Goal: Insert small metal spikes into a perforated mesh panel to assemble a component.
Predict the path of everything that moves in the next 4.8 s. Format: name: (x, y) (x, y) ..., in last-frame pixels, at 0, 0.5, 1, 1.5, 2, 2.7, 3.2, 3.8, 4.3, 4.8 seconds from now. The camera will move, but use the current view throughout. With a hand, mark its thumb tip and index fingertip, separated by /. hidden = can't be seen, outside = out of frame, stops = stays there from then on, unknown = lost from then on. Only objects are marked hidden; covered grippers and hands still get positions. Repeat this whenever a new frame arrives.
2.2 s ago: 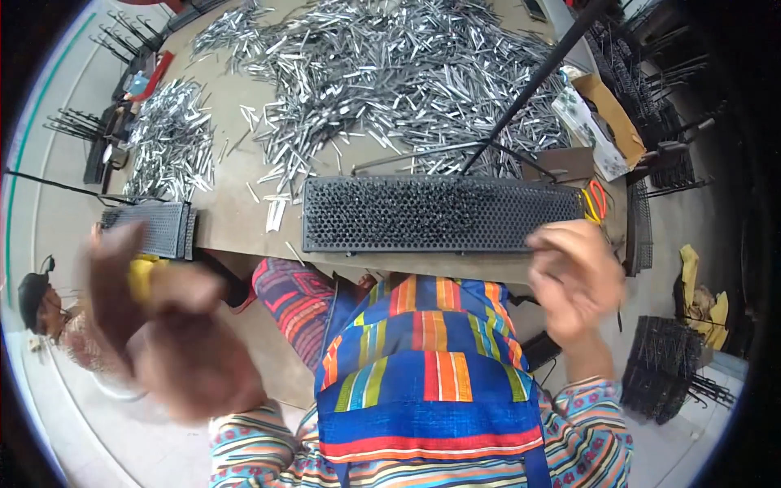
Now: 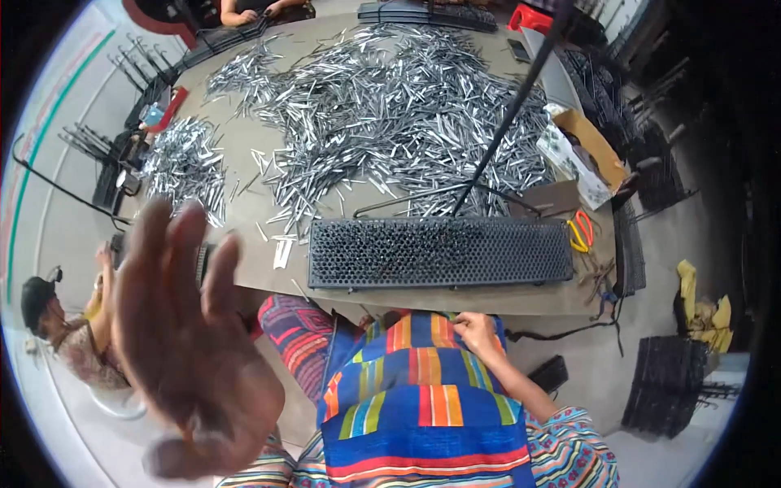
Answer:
bundle of small metal spikes: hidden hidden hidden hidden (341, 152) (338, 153) (452, 110) (463, 134) (467, 155) (342, 157)
left hand: (140, 467)/(115, 245) (111, 367)/(89, 234) (94, 212)/(95, 174) (327, 196)/(322, 158) (347, 169)/(347, 158) (342, 154)/(338, 149) (463, 102)/(457, 97) (475, 121)/(473, 121) (467, 179)/(474, 171) (349, 142)/(351, 144)
right hand: (456, 327)/(455, 321) (470, 329)/(470, 324) (462, 327)/(462, 323) (459, 329)/(460, 325) (457, 331)/(457, 329) (455, 326)/(453, 319) (505, 124)/(479, 130) (495, 120)/(476, 122) (484, 121)/(470, 131) (539, 203)/(548, 186)

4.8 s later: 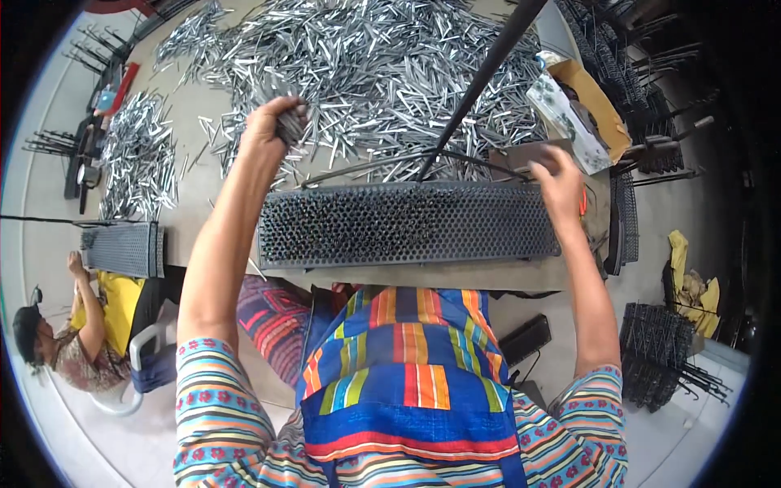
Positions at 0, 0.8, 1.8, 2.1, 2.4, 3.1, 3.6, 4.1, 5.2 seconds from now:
black perforated mesh panel with hanger rod: (412, 223) (384, 224) (369, 225) stops
bundle of small metal spikes: (286, 118) (429, 298) (428, 339) (411, 306) (411, 288) (394, 260) (388, 248) (389, 245) (394, 244)
left hand: (292, 98)/(296, 100) (443, 327)/(451, 308) (434, 370)/(444, 351) (429, 329)/(429, 314) (432, 309)/(430, 298) (415, 278)/(412, 268) (412, 259)/(410, 257) (415, 254)/(415, 247) (417, 259)/(416, 249)
right hand: (533, 166)/(544, 146) (520, 233)/(524, 238) (432, 313)/(411, 304) (452, 291)/(435, 289) (434, 296)/(435, 290) (434, 199)/(437, 196) (426, 189)/(427, 184) (419, 239)/(419, 235) (431, 233)/(430, 230)

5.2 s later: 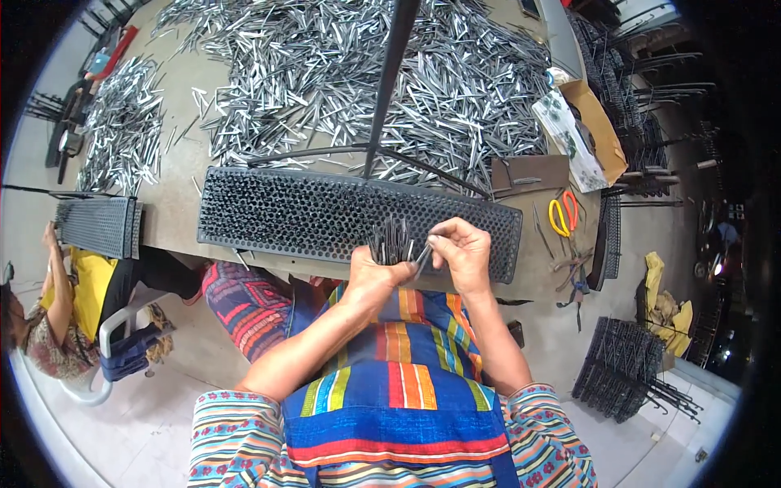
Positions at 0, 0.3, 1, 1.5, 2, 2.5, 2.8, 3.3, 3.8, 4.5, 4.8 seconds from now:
right hand: (431, 238)/(431, 235) (429, 237)/(430, 232) (424, 241)/(422, 242) (438, 200)/(438, 194) (427, 202)/(429, 193) (429, 200)/(433, 192) (429, 204)/(431, 192) (418, 231)/(415, 221) (450, 207)/(452, 203) (422, 245)/(421, 237) (454, 203)/(459, 203)

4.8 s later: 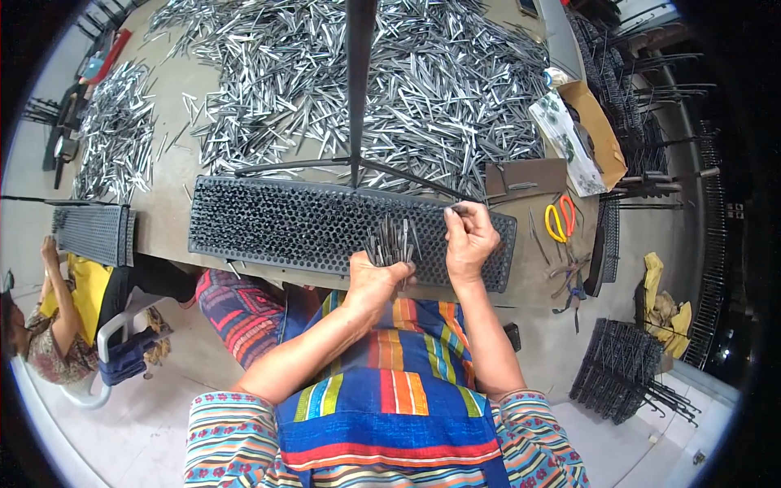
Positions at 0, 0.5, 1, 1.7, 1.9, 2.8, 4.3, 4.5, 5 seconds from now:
bundle of small metal spikes: (390, 245) (394, 246) (398, 256) (390, 293) (397, 332) (391, 287) (386, 281) stops
left hand: (410, 264)/(410, 259) (416, 268)/(414, 256) (416, 278)/(415, 273) (409, 315)/(411, 295) (404, 349)/(413, 332) (411, 310)/(411, 300) (404, 306)/(404, 297) (407, 305)/(408, 296) (406, 302)/(407, 290)
right hand: (448, 211)/(454, 211) (424, 235)/(426, 224) (453, 219)/(455, 214) (428, 238)/(436, 229) (425, 244)/(430, 242) (464, 225)/(466, 218) (446, 211)/(450, 202) (447, 216)/(450, 214) (447, 219)/(454, 217)

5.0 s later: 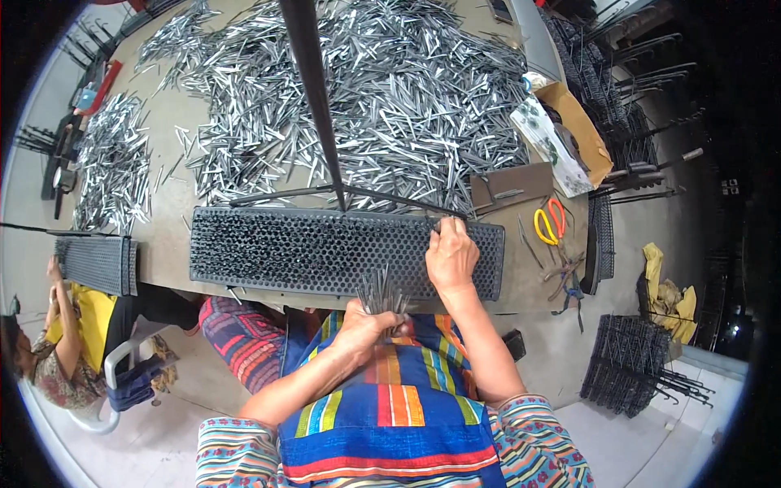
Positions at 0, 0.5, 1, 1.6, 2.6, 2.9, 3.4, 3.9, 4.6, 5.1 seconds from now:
bundle of small metal spikes: (384, 298) (392, 279) (398, 266) (400, 263) (406, 260) (406, 260) (411, 262) (414, 262) (423, 271) (439, 289)
left hand: (402, 318)/(403, 307) (411, 304)/(412, 297) (419, 286)/(419, 280) (418, 280)/(421, 279) (427, 276)/(427, 272) (432, 277)/(431, 272) (429, 280)/(429, 275) (438, 280)/(438, 275) (438, 290)/(441, 285) (450, 313)/(455, 302)
right hand: (437, 236)/(444, 233) (449, 244)/(456, 227) (439, 235)/(441, 227) (460, 230)/(463, 228) (453, 232)/(455, 226) (433, 267)/(434, 259) (463, 229)/(465, 224) (452, 257)/(454, 251) (460, 242)/(459, 230) (450, 267)/(448, 256)

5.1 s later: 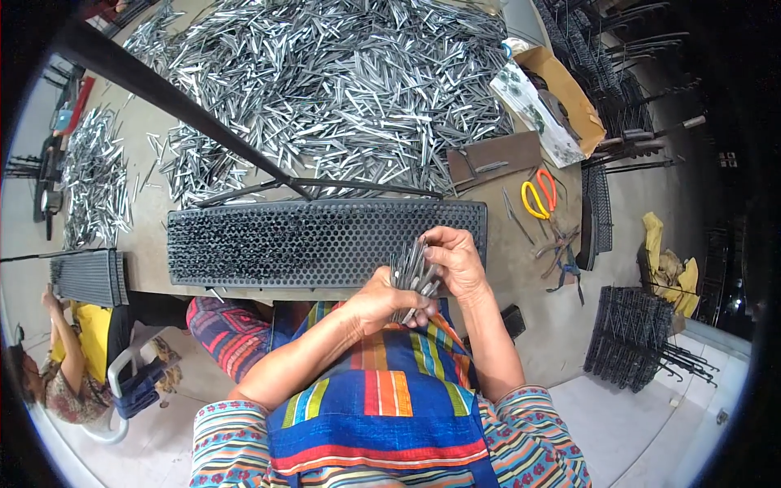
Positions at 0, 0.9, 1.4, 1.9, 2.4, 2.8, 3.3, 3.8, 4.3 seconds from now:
bundle of small metal spikes: (414, 276) (394, 251) (362, 265) (351, 276) (354, 319) (341, 305) (334, 280) (329, 268) (332, 264)
left hand: (426, 301)/(433, 289) (413, 272)/(416, 272) (385, 278)/(392, 282) (372, 290)/(375, 292) (370, 336)/(372, 326) (362, 319)/(362, 317) (356, 296)/(355, 293) (350, 284)/(349, 280) (358, 281)/(358, 274)
right hand: (425, 251)/(423, 239) (419, 250)/(419, 245) (393, 259)/(395, 256) (374, 275)/(375, 271) (380, 217)/(382, 214) (374, 213)/(375, 208) (369, 208)/(370, 203) (365, 213)/(364, 208) (358, 270)/(356, 263)

